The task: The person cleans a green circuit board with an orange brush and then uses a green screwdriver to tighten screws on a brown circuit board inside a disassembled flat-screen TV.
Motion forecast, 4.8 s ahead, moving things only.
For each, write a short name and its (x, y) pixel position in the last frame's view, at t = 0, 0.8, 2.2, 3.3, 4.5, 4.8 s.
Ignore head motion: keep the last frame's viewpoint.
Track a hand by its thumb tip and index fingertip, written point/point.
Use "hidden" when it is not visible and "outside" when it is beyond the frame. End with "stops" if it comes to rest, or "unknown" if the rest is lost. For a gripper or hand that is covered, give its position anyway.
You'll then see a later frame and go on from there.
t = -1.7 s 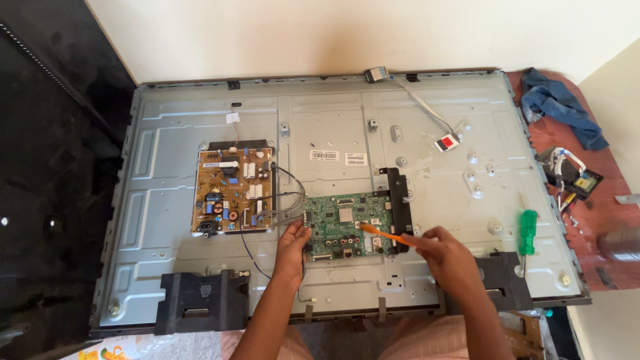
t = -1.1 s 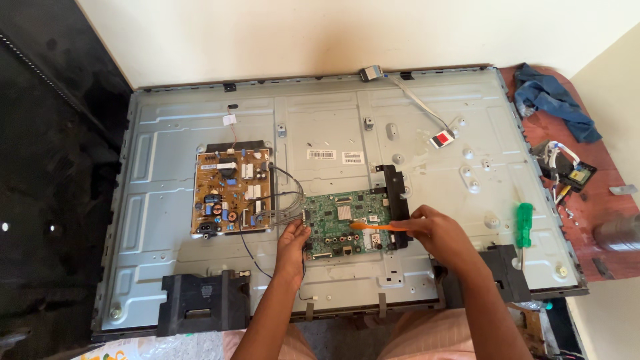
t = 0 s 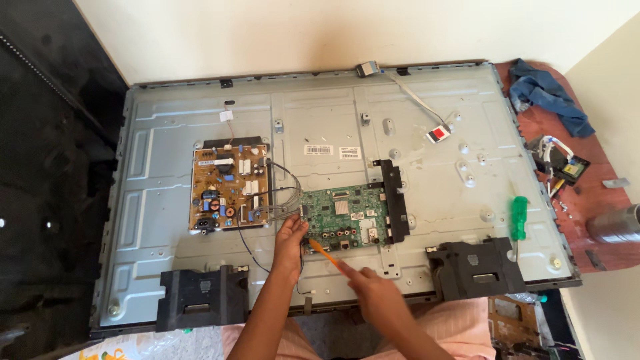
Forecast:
green circuit board with black bracket: (349, 217) (346, 214) (347, 218) (377, 209) (351, 212) (352, 212)
orange toothbrush: (334, 261) (356, 264) (384, 247) (468, 198) (460, 180) (362, 213)
left hand: (306, 225)/(305, 214) (303, 223)/(300, 213) (304, 225)/(303, 215) (313, 242)/(324, 231) (315, 234)/(303, 214) (315, 234)/(302, 211)
right hand: (353, 284)/(340, 260) (389, 293)/(361, 264) (405, 277)/(386, 246) (470, 197)/(456, 202) (436, 200)/(436, 202) (380, 240)/(373, 223)

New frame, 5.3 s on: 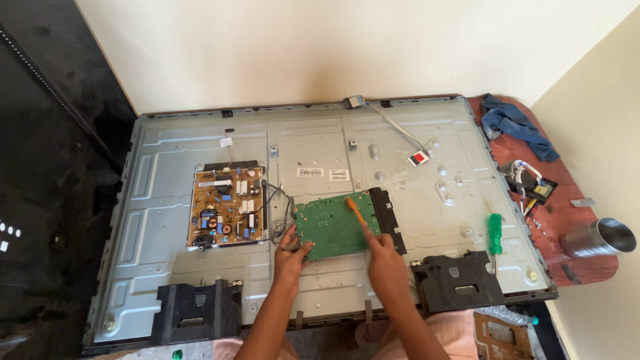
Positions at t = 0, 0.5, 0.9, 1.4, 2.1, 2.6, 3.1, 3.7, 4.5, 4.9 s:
orange toothbrush: (362, 222) (367, 218) (331, 227) (324, 240) (326, 242) (330, 249) (366, 239) (385, 242) (339, 268) (386, 255)
right hand: (375, 250)/(363, 224) (377, 247)/(367, 218) (352, 255)/(334, 226) (342, 265)/(328, 243) (348, 268)/(332, 245) (352, 274)/(334, 251) (385, 267)/(372, 247) (397, 272)/(386, 246) (365, 299)/(343, 269) (396, 290)/(390, 260)

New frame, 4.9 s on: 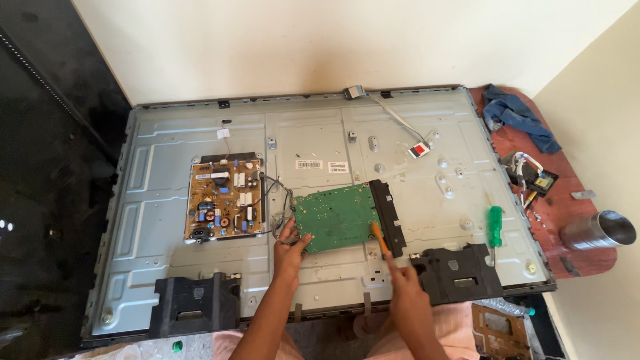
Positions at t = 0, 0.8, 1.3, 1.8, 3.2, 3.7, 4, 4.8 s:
orange toothbrush: (385, 250) (318, 253) (313, 224) (319, 246) (371, 247) (336, 244) (360, 229) (324, 230)
left hand: (310, 237)/(295, 217) (297, 233)/(294, 218) stops
right hand: (395, 285)/(389, 255) (344, 288)/(323, 255) (329, 251)/(315, 222) (339, 275)/(323, 248) (395, 279)/(377, 251) (359, 272)/(340, 244) (379, 260)/(364, 236) (345, 258)/(328, 232)

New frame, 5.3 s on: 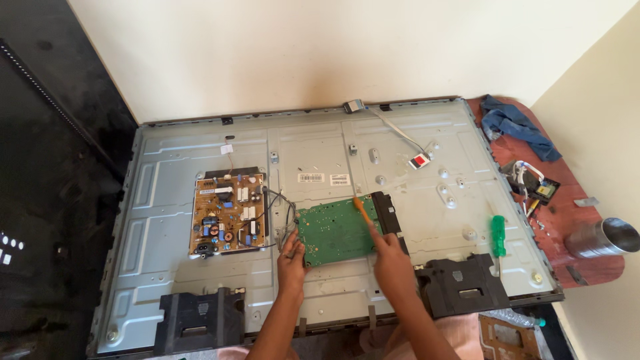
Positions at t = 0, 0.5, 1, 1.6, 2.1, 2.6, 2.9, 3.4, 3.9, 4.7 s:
orange toothbrush: (369, 223) (393, 236) (387, 234) (379, 211) (390, 240) (398, 258) (363, 259) (355, 257) (321, 243) (305, 233)
left hand: (303, 244)/(296, 230) (307, 243)/(301, 229) (315, 247)/(296, 228) (315, 249)/(297, 230) (314, 249)/(298, 230) (316, 249)/(299, 231) (316, 249)/(299, 230) (316, 249)/(300, 230) (314, 243)/(304, 232) (244, 260)/(240, 256)
right hand: (384, 254)/(372, 223) (410, 270)/(398, 237) (406, 272)/(391, 236) (395, 246)/(383, 212) (407, 277)/(395, 242) (416, 295)/(403, 259) (389, 289)/(370, 261) (382, 287)/(361, 258) (328, 273)/(334, 249) (312, 251)/(317, 245)

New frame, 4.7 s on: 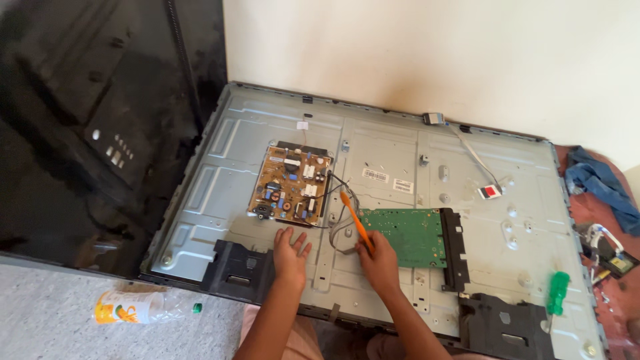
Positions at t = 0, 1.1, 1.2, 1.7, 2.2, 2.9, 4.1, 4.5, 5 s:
orange toothbrush: (358, 224) (363, 224) (365, 224) (367, 223) (389, 218) (365, 226) stops
green-handled screwdriver: (555, 301) (555, 301) (555, 301) (555, 301) (555, 301) (556, 286) (276, 180) (271, 185) (266, 184)
left hand: (289, 232)/(284, 228) (289, 223)/(291, 223) (289, 224)/(290, 224) (284, 227)/(285, 219) (358, 249)/(351, 219) (354, 251)/(347, 221) (274, 226)/(267, 203) stops
right hand: (359, 244)/(365, 239) (365, 245)/(367, 243) (365, 245)/(367, 243) (374, 243)/(377, 229) (391, 248)/(400, 221) (543, 288)/(571, 278) (278, 190)/(278, 170) (277, 194)/(275, 175) (272, 194)/(270, 173)

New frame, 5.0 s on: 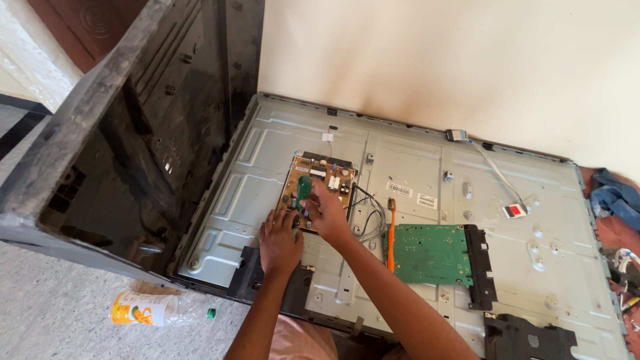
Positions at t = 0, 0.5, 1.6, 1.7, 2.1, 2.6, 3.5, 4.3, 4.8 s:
left hand: (298, 233)/(293, 211) (295, 231)/(290, 207) (305, 196)/(301, 174) (306, 196)/(299, 172) (295, 197)/(293, 176) (309, 199)/(295, 185) (305, 196)/(290, 185) (305, 195)/(300, 181) (304, 188)/(302, 170)
right hand: (303, 202)/(302, 181) (294, 205)/(304, 189) (295, 202)/(299, 189) (293, 201)/(301, 189) (288, 209)/(296, 190) (302, 205)/(303, 195) (302, 205)/(301, 189) (299, 203)/(301, 171) (299, 203)/(305, 165)

